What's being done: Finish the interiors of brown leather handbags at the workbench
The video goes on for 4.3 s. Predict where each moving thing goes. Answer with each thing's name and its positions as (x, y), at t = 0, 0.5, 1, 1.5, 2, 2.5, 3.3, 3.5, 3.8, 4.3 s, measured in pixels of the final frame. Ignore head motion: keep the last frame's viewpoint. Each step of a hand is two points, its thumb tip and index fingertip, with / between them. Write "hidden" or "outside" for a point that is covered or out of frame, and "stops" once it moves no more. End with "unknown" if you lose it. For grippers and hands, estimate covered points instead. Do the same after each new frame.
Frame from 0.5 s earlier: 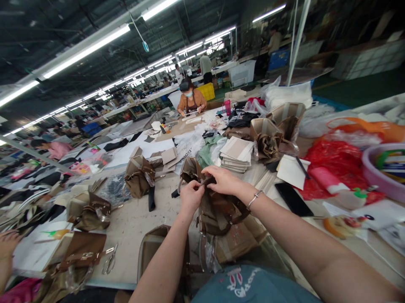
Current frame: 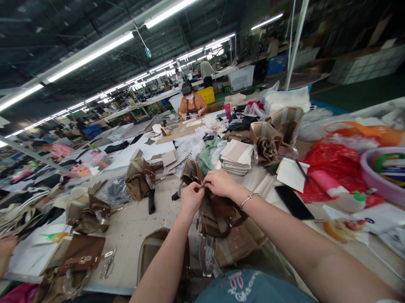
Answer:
brown leather handbag: (219, 212) (223, 211) (223, 210) (226, 209) (224, 209) (220, 207) (212, 214) (214, 214) (213, 214) (210, 213)
left hand: (203, 189)/(203, 191) (204, 187)/(206, 185) (206, 186)/(207, 182) (204, 183)/(206, 183) (206, 185)/(206, 179) (200, 183)/(202, 185) (207, 185)/(203, 174) (208, 183)/(209, 179) (208, 182)/(209, 184) (204, 182)/(205, 184)
right hand: (206, 184)/(205, 185) (212, 188)/(204, 169) (212, 186)/(211, 183) (212, 187)/(210, 182) (212, 183)/(217, 184) (223, 201)/(219, 191) (233, 197)/(233, 198) (234, 198)/(237, 200) (234, 197)/(237, 200) (231, 196)/(233, 199)

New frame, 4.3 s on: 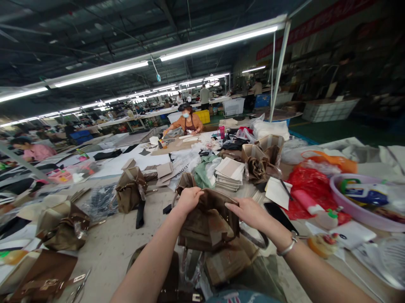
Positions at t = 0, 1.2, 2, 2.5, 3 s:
brown leather handbag: (208, 221) (209, 220) (211, 232) (218, 235) (216, 236)
left hand: (203, 192)/(203, 194) (183, 224)/(183, 219) (225, 249)/(188, 245) (241, 241)/(204, 247) (239, 256)/(225, 249)
right hand: (228, 204)/(229, 208) (229, 206)/(229, 208) (239, 267)/(221, 236) (252, 256)/(227, 232) (250, 265)/(224, 255)

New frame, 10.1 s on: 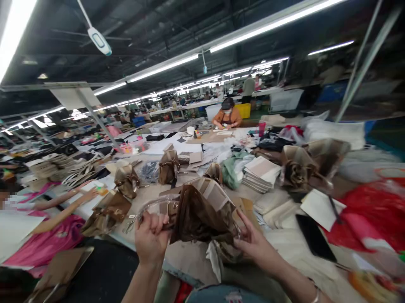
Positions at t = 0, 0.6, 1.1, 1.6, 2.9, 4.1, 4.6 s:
brown leather handbag with beige interior: (202, 215) (237, 231) (237, 230) (239, 222) (244, 230) (241, 225) (242, 226)
left hand: (148, 211)/(148, 226) (213, 245)/(202, 217) (222, 219)/(220, 205) (221, 220)/(223, 209) (225, 210)/(226, 209) (217, 214)/(221, 209) (218, 214)/(222, 208)
right hand: (239, 234)/(240, 210) (279, 260)/(271, 236) (259, 262)/(251, 240) (246, 228)/(242, 231) (236, 200)/(241, 200) (232, 208)/(227, 207) (233, 210)/(229, 212)

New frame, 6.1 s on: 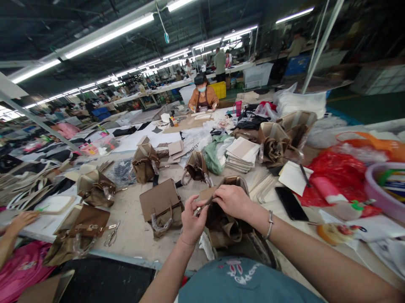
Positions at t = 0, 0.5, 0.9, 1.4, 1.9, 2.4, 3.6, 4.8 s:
brown leather handbag with beige interior: (230, 219) (232, 212) (234, 215) (230, 217) (226, 214) (229, 212) (227, 209) (221, 197)
left hand: (206, 208)/(199, 198) (205, 205)/(194, 191) (207, 207)/(195, 191) (203, 207)/(200, 198) (207, 211)/(206, 197) (215, 190)/(213, 199) (218, 182)/(217, 186) (198, 180)/(195, 187)
right hand: (215, 199)/(217, 200) (226, 192)/(228, 191) (225, 186)/(220, 181) (220, 185)/(221, 185) (220, 185)/(221, 184) (228, 187)/(223, 175) (228, 178)/(230, 171) (242, 189)/(239, 185)

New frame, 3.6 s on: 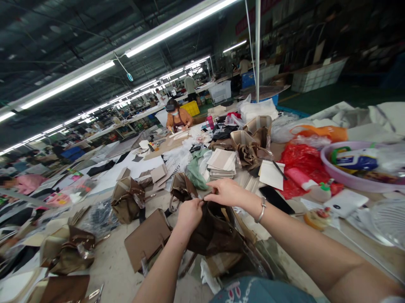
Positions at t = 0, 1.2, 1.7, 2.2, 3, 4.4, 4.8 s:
brown leather handbag with beige interior: (214, 231) (207, 219) (198, 222) (205, 238) stops
left hand: (201, 203)/(201, 207) (181, 207)/(179, 215) (170, 220)/(171, 228) (180, 237)/(180, 253) (192, 215)/(189, 214) (191, 208)/(189, 212) (191, 208)/(189, 211)
right hand: (207, 198)/(208, 190) (224, 204)/(222, 200) (209, 193)/(213, 196) (211, 206)/(206, 199) (209, 202)/(210, 204) (202, 206)/(206, 209) (202, 208)/(207, 208)

